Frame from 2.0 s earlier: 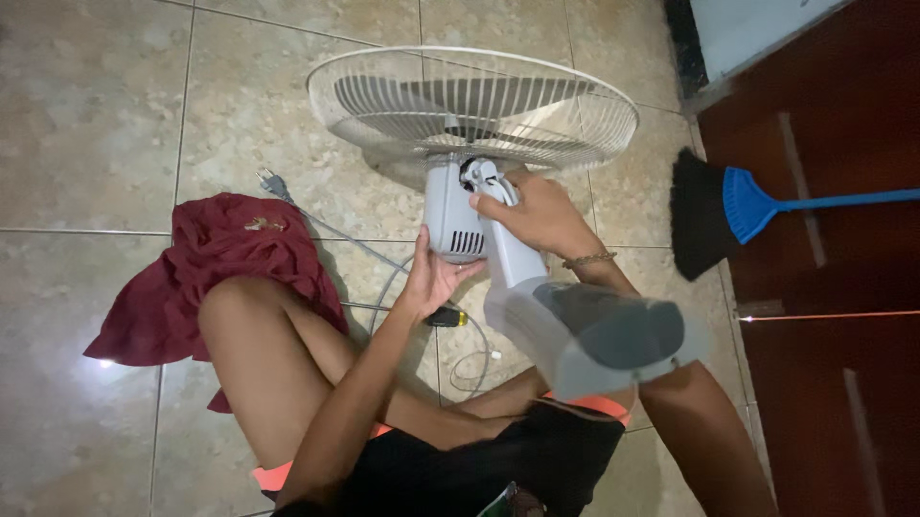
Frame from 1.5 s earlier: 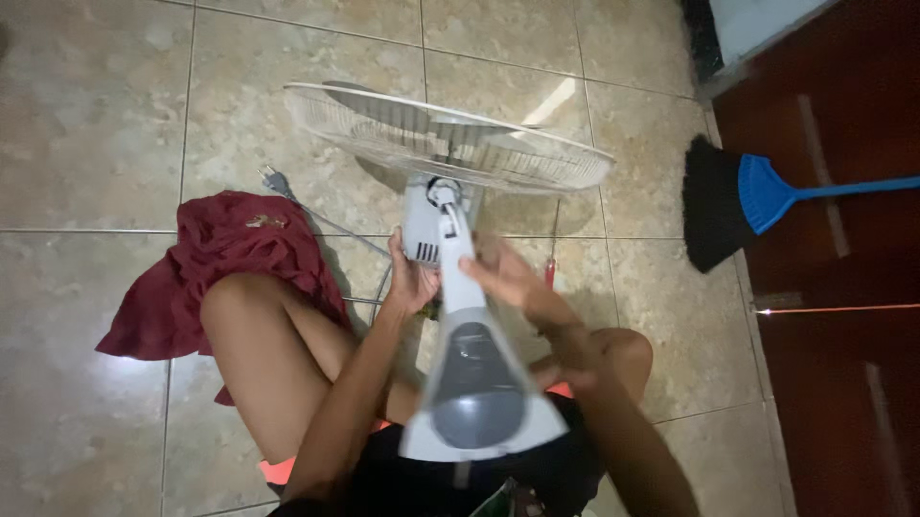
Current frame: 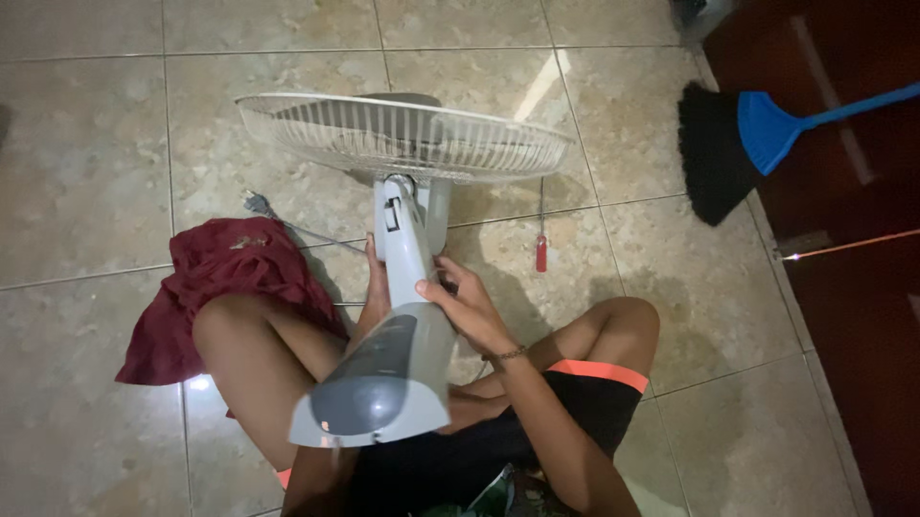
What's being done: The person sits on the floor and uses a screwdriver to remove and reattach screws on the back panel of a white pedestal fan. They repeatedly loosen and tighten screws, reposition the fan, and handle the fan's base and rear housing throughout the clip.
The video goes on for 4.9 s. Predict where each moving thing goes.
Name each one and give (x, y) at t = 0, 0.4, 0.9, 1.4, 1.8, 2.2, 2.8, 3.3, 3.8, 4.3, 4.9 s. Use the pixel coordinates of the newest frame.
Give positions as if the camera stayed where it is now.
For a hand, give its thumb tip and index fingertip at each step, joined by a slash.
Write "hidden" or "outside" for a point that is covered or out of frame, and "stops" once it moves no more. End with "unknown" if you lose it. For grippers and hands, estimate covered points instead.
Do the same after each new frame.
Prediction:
white electric fan: (402, 237) (408, 249) (425, 205) (428, 180) (460, 174) (454, 199) (451, 205) (432, 206) (432, 206) (436, 213) (428, 220)
yellow and black screwdriver: (414, 313) (414, 313) (414, 313) (414, 313) (414, 313) (414, 313) (414, 313) (414, 313) (414, 313) (414, 313) (310, 280)
dark red cloth: (223, 280) (223, 280) (223, 280) (223, 280) (223, 280) (223, 280) (223, 280) (223, 280) (223, 280) (223, 280) (160, 296)
left hand: (365, 237)/(409, 231) (362, 240)/(411, 235) (318, 213)/(372, 213) (341, 133)/(320, 135) (422, 101)/(356, 100) (441, 107)/(391, 120) (350, 136)/(336, 149) (403, 348)/(387, 333) (442, 383)/(432, 380) (376, 344)/(366, 344) (305, 292)/(279, 283)
right hand: (420, 286)/(431, 260) (484, 259)/(516, 216) (503, 181)/(555, 131) (486, 204)/(539, 195) (464, 242)/(480, 232) (449, 277)/(451, 272) (468, 276)/(470, 267) (454, 342)/(461, 333) (450, 329)/(445, 322) (582, 296)/(567, 290) (477, 377)/(474, 345)

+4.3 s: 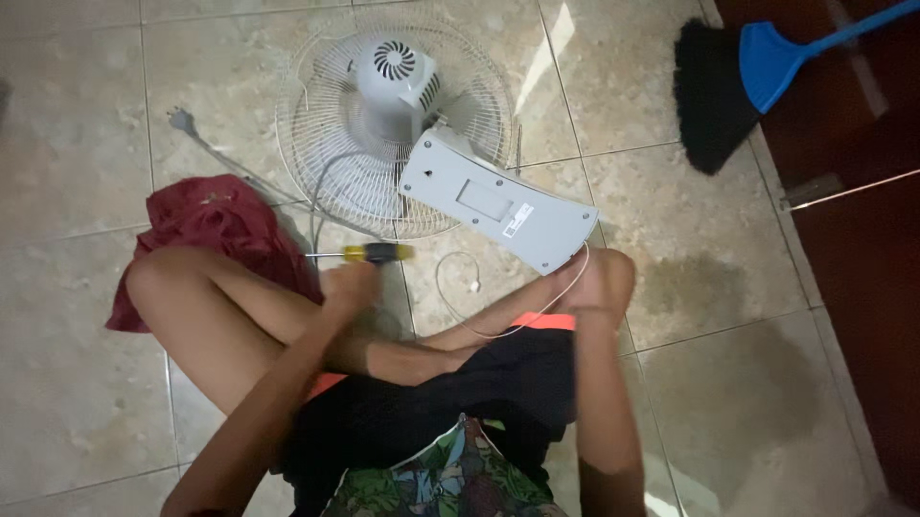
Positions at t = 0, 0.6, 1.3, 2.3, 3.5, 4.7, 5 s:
white electric fan: (417, 144) (403, 146) (380, 161) (394, 163) (381, 160) stops
red-handled screwdriver: (520, 179) (520, 179) (520, 179) (551, 155) (501, 151) (497, 152) (498, 160)
yellow and black screwdriver: (368, 253) (296, 210) (243, 181) (257, 205) stops
dark red cloth: (213, 233) (155, 220) (120, 224) stops
left hand: (369, 282)/(360, 283) (301, 231)/(276, 222) (288, 194)/(283, 192) (348, 201)/(352, 196) (390, 222)/(398, 216) stops
right hand: (569, 231)/(555, 226) (448, 300)/(451, 273) (503, 207)/(522, 204) (569, 196)/(586, 183) (533, 163)/(548, 148) (572, 152)/(533, 160) (560, 157)/(529, 173)

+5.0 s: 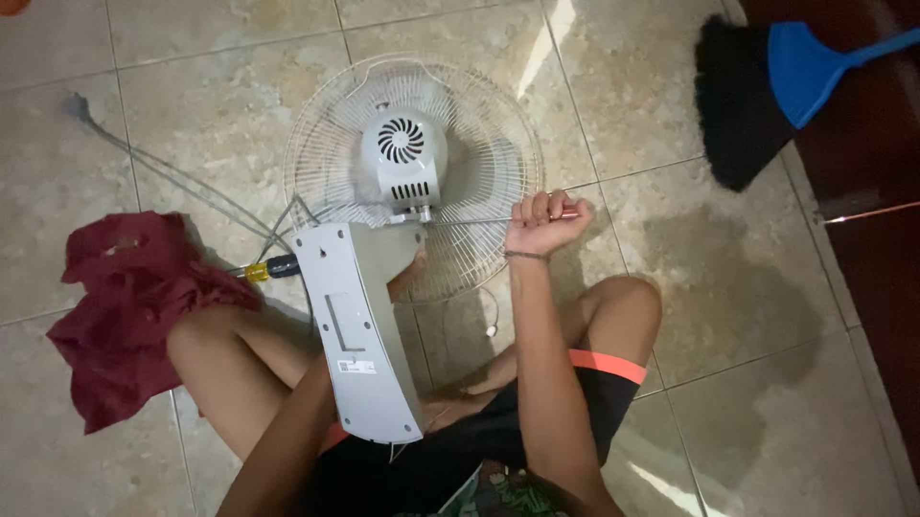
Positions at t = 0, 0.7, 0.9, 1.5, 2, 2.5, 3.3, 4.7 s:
red-handled screwdriver: (525, 218) (523, 201) (522, 200) (522, 200) (523, 204) (525, 205) (521, 213) (522, 215)
left hand: (408, 285)/(417, 274) (406, 283)/(416, 272) (405, 282)/(416, 270) (405, 280)/(418, 268) (404, 279)/(416, 268) (399, 273)/(414, 262) (329, 265)/(365, 266) (352, 233)/(323, 201)
right hand: (588, 199)/(556, 217) (568, 184)/(565, 172) (559, 184)/(561, 162) (557, 187)/(559, 169) (541, 208)/(541, 200) (540, 196)/(550, 203) (531, 207)/(539, 205) (553, 215)/(571, 199)

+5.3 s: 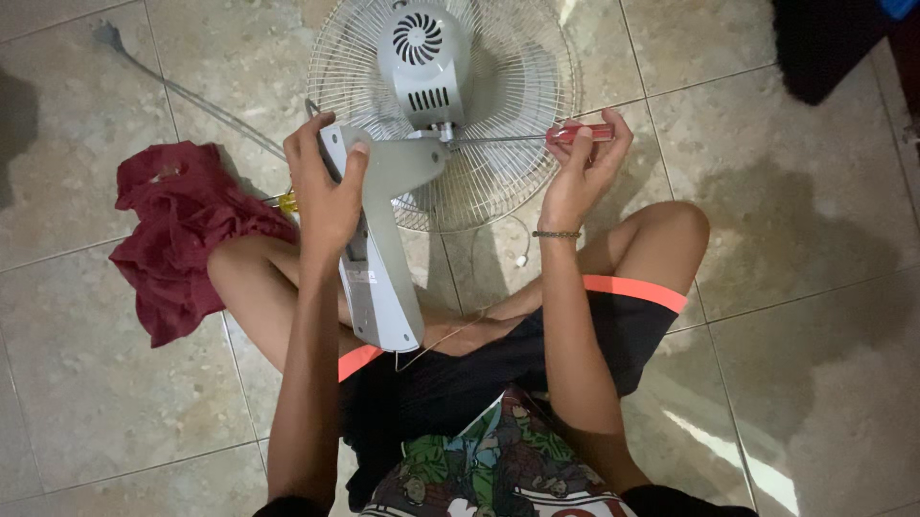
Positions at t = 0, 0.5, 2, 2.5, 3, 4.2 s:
red-handled screwdriver: (549, 136) (549, 140) (546, 142) (546, 143) (544, 143) (530, 128)
left hand: (359, 151)/(326, 115) (356, 150)/(325, 116) (336, 147)/(315, 112) (337, 148)/(315, 113) (338, 148)/(317, 110) (392, 152)/(375, 112)
right hand: (587, 130)/(607, 111) (588, 133)/(607, 115) (582, 138)/(602, 117) (584, 141)/(603, 120) (583, 137)/(599, 117) (565, 118)/(585, 103)

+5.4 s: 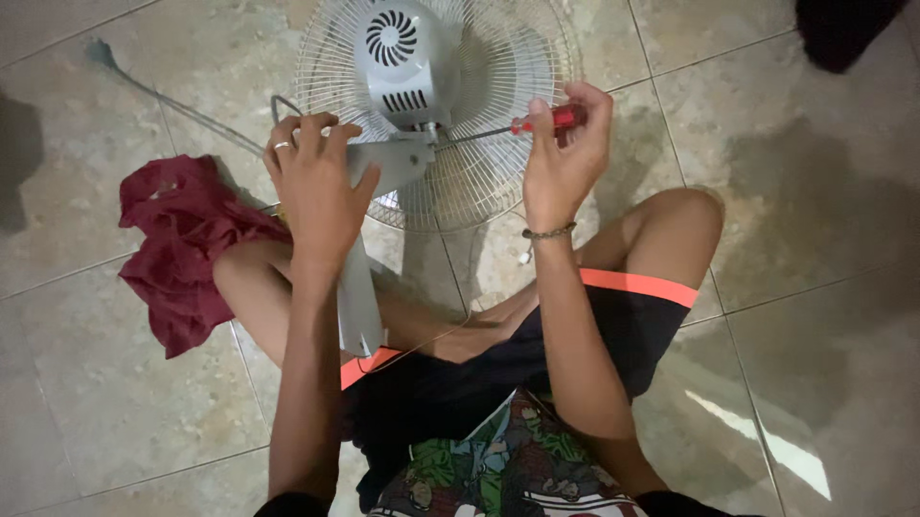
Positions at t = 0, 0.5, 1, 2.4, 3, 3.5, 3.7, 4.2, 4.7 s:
red-handled screwdriver: (517, 126) (519, 126) (521, 124) (529, 126) (536, 139) (553, 138) (561, 145) (547, 193) (555, 195)
left hand: (375, 166)/(355, 128) (370, 30)/outside (385, 54)/(383, 10) (384, 59)/(382, 14) (387, 62)/(383, 14) (337, 28)/outside (274, 71)/(262, 42) (429, 225)/(425, 208) (471, 264)/(472, 255)
right hand: (541, 103)/(564, 93) (545, 112)/(564, 93) (557, 106)/(579, 74) (576, 110)/(586, 93) (564, 129)/(586, 95) (587, 123)/(608, 94) (605, 128)/(620, 109) (618, 173)/(619, 151) (609, 163)/(615, 151)

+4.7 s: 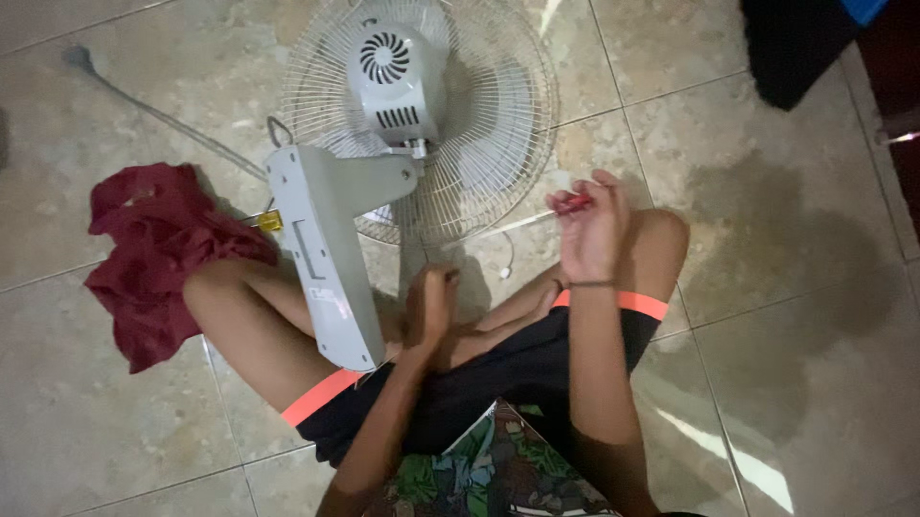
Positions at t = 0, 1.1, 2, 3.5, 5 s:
white electric fan: (391, 155) (389, 150) (392, 166) (393, 169) (379, 179)
red-handled screwdriver: (539, 215) (437, 270) (477, 283) (480, 284) (485, 292)
left hand: (456, 281)/(457, 272) (394, 176)/(410, 184) (400, 198)/(387, 196) (406, 209)/(390, 209) (398, 218)/(384, 209)
right hand: (590, 187)/(595, 176) (419, 170)/(412, 186) (436, 191)/(437, 209) (441, 188)/(446, 206) (424, 205)/(424, 205)

